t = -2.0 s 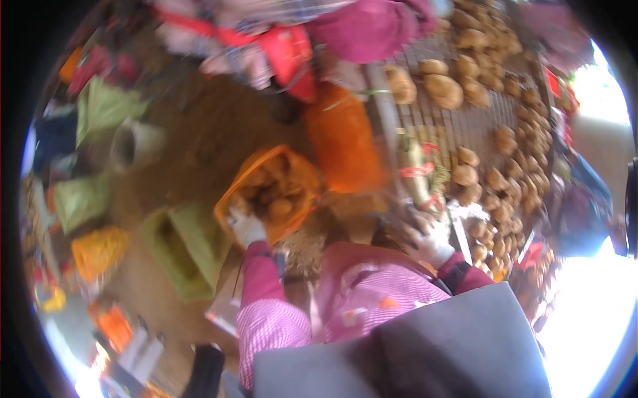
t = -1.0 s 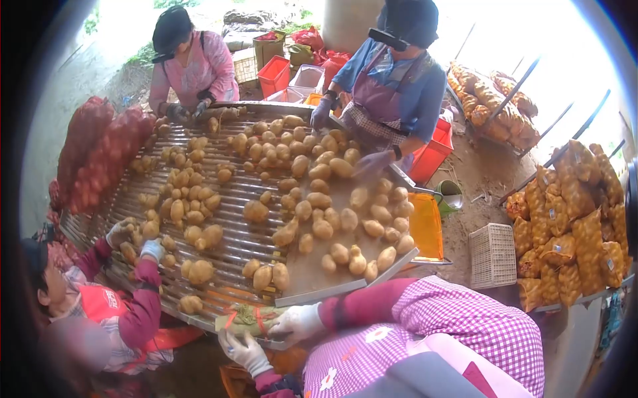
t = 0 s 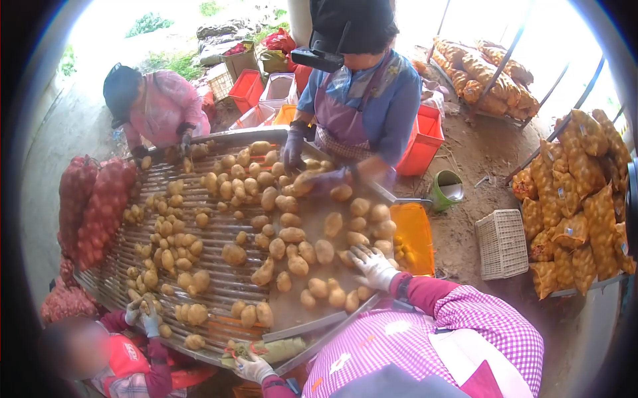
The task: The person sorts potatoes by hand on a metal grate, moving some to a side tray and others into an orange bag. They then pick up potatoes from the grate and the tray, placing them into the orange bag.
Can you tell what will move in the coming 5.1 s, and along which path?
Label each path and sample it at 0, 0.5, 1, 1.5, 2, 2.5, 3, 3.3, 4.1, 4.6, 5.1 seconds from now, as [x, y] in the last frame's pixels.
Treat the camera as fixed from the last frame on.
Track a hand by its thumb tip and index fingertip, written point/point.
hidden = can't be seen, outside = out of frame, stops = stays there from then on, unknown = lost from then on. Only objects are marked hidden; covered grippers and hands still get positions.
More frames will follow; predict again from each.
large round potato: [196, 314] [196, 314] [196, 314] [196, 314] [213, 299] [238, 280] [228, 328] [242, 374] [253, 368] [271, 353] [275, 347]
small oval potato: hidden hidden hidden hidden hidden hidden [261, 307] [268, 347] [250, 335] [270, 335] [228, 305]
left hand: [249, 351]/[235, 356] [250, 352]/[234, 357] [251, 350]/[236, 356] [214, 322]/[191, 314] [221, 310]/[203, 293] [247, 291]/[227, 276] [224, 344]/[231, 315] [242, 390]/[242, 362] [268, 376]/[252, 357] [274, 355]/[268, 337] [287, 354]/[270, 334]
right hand: [358, 278]/[350, 253] [356, 275]/[344, 254] [348, 263]/[333, 251] [344, 265]/[327, 247] [341, 263]/[327, 246] [340, 265]/[327, 244] [265, 251]/[253, 236] [229, 271]/[215, 257] [237, 363]/[226, 349] [245, 354]/[249, 344] [248, 338]/[255, 340]

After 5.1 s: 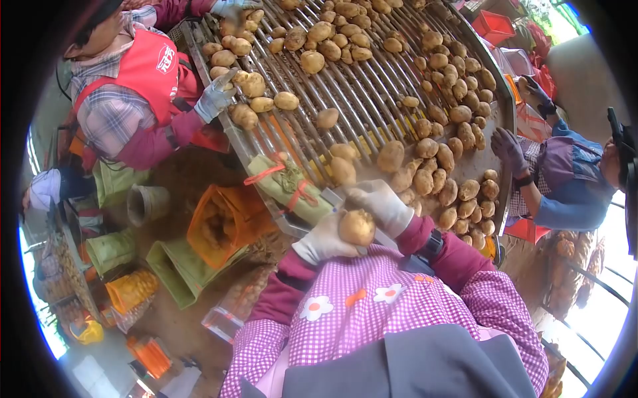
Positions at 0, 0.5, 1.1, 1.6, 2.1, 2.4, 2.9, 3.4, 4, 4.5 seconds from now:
large round potato: [356, 227] [340, 227] [343, 234] [269, 232] [189, 241] [216, 242] hidden hidden hidden hidden
rough brown potato: [391, 156] [391, 156] [391, 156] [391, 156] [391, 156] [391, 156] [391, 156] [391, 156] [372, 141] [305, 199]
left hand: [362, 248]/[364, 210] [345, 251]/[363, 224] [352, 252]/[360, 228] [267, 244]/[276, 219] [198, 239]/[193, 239] [219, 238]/[218, 245] [233, 244]/[218, 240] [247, 242]/[235, 236] [235, 229]/[232, 227] [262, 183]/[298, 178]
right hand: [348, 194]/[344, 199] [354, 242]/[341, 204] [345, 214]/[356, 212] [353, 177]/[351, 166] [374, 196]/[374, 183] [369, 196]/[368, 184] [362, 195]/[361, 188] [357, 198]/[358, 190] [355, 147]/[374, 123] [328, 177]/[333, 148]

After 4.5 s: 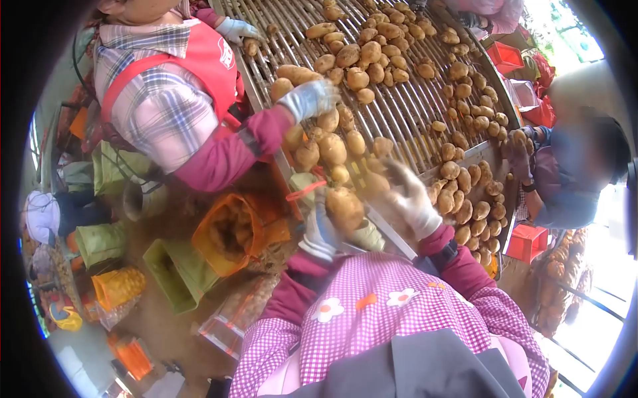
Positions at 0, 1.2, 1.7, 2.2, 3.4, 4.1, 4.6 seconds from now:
rough brown potato: [344, 209] [239, 240] hidden hidden hidden hidden hidden
handful of small potatoes: hidden hidden hidden hidden [374, 159] [388, 165] [376, 163]
left hand: [314, 187]/[346, 187] [243, 246]/[225, 244] [310, 175]/[295, 157] [389, 172]/[384, 137] [393, 181]/[366, 158] [397, 192]/[385, 164] [366, 165]/[369, 151]
right hand: [385, 189]/[388, 162] [396, 216]/[400, 193] [397, 214]/[401, 193] [400, 213]/[406, 195] [411, 176]/[419, 161] [438, 205]/[441, 195] [426, 211]/[435, 191]

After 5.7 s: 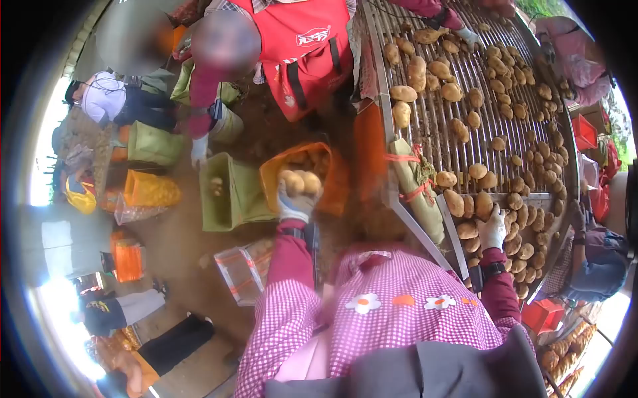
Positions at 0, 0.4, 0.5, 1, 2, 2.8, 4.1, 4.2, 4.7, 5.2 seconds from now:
large oval potato: [483, 205] [474, 194] [437, 189] [288, 189] hidden hidden hidden hidden hidden hidden
smooth yellow potato: hidden hidden hidden hidden [457, 203] [457, 203] [459, 218] stops
long pear-shaped potato: hidden hidden hidden hidden [504, 217] [501, 227] [450, 224] [448, 225] [455, 227] [456, 230]
left hand: [281, 182]/[298, 177] [364, 190]/[380, 193] [374, 190]/[394, 196] [267, 183]/[283, 180] [429, 187]/[428, 177] [430, 185]/[426, 175] [470, 195]/[479, 218] [468, 195]/[478, 218] [477, 197]/[484, 220] [477, 198]/[485, 216]
right hand: [479, 221]/[496, 204] [469, 208]/[472, 201] [435, 211]/[442, 195] [432, 227]/[435, 212] [492, 249]/[510, 234] [503, 247]/[510, 236] [532, 231]/[544, 224] [530, 233]/[545, 231] [523, 252]/[531, 245] [537, 240]/[542, 237]

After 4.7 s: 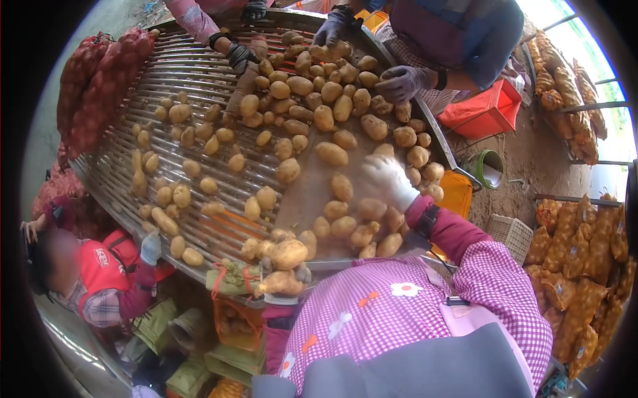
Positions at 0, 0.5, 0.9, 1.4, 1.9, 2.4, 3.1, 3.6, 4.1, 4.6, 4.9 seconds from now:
smooth yellow potato: [289, 255] [284, 260] [287, 252] [293, 233] [299, 237] [294, 249] [292, 256] [258, 285] [255, 293] [245, 341] [243, 333]
long pear-shaped potato: [280, 285] [280, 290] [280, 283] [289, 263] [296, 267] [295, 279] [294, 284] [270, 307] [265, 318] [255, 353] [251, 340]
dusty round potato: hidden hidden hidden [343, 186] [319, 222] [315, 240] [318, 247] [279, 273] [259, 290] [244, 340] hidden
left hand: [256, 257]/[287, 249] [252, 265]/[280, 250] [254, 255]/[282, 240] [275, 241]/[287, 228] [276, 238]/[296, 227] [265, 249]/[298, 237] [270, 252]/[299, 242] [234, 287]/[254, 271] [231, 315]/[239, 298] [235, 358]/[234, 344] [238, 338]/[239, 333]
right hand: [363, 184]/[363, 166] [362, 152]/[362, 141] [383, 109]/[374, 94] [341, 195]/[330, 173] [320, 230]/[310, 203] [319, 249]/[307, 225] [327, 208]/[319, 218] [336, 222]/[327, 218] [309, 219]/[294, 220] [316, 239]/[317, 237] [300, 277]/[301, 273]

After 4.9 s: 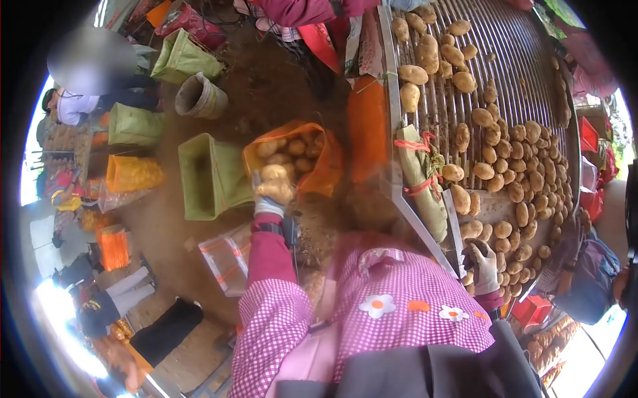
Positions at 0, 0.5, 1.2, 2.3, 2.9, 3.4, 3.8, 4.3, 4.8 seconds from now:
long pear-shaped potato: [275, 190] hidden hidden [271, 148] [267, 155] [276, 148] [276, 146] [278, 153] [259, 182]
left hand: [274, 174]/[278, 172] [306, 163]/[291, 149] [292, 162]/[301, 166] [277, 152]/[259, 147] [249, 155]/[267, 148] [255, 148]/[277, 142] [265, 149]/[272, 142] [286, 163]/[271, 153] [243, 186]/[263, 172]
right hand: [472, 245]/[467, 242] [452, 244]/[449, 238] [349, 146]/[346, 118] [366, 124]/[371, 122] stops

